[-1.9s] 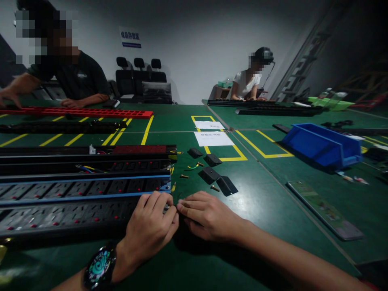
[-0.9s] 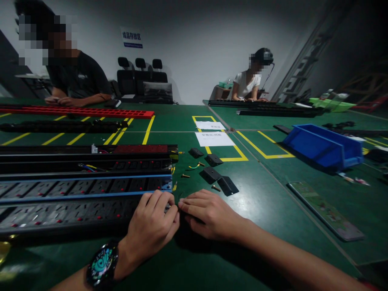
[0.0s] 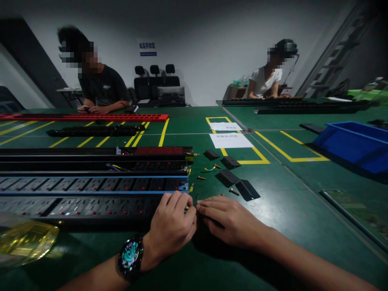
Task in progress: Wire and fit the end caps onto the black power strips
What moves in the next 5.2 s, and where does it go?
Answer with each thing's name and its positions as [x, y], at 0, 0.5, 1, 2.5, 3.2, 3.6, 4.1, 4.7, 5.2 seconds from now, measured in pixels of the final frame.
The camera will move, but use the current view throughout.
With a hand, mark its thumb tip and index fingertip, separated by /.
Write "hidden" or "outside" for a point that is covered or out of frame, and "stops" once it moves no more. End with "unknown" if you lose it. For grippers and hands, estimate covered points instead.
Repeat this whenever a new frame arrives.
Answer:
yellow-green ground wire: [188, 208] [187, 208] [188, 210] [188, 209] [194, 207] [194, 207] stops
right hand: [207, 218]/[192, 212] [207, 216]/[192, 211] [207, 217]/[192, 211] [208, 214]/[198, 212] [207, 214]/[199, 214] [205, 216]/[195, 212] [205, 216]/[194, 213] [225, 186]/[222, 191] [238, 186]/[234, 190]

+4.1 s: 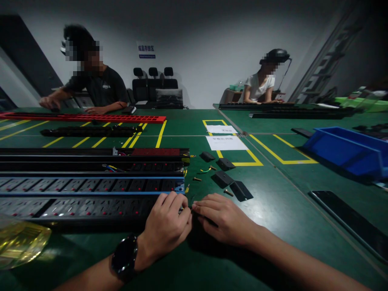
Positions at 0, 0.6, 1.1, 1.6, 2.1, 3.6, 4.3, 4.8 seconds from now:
small brass screw: [228, 192] hidden hidden [209, 187] [196, 203] [191, 206] [195, 208] [196, 209]
left hand: [188, 212]/[187, 215] [190, 212]/[186, 216] [191, 213]/[187, 215] [189, 212]/[186, 215] [187, 210]/[192, 204] [187, 206]/[189, 202] [192, 215]/[195, 204] [190, 212]/[188, 211]
right hand: [200, 217]/[190, 213] [220, 187]/[217, 192] [233, 188]/[229, 191] [213, 189]/[208, 189] [200, 203]/[197, 203] [204, 212]/[194, 210] [204, 213]/[194, 208] [205, 212]/[200, 214]

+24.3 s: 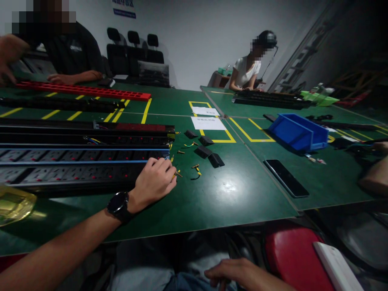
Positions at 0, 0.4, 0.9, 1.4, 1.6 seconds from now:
right hand: outside/[205, 290] [184, 178]/[177, 178] [216, 152]/[213, 149] [220, 164]/[217, 152] [214, 160]/[211, 147]

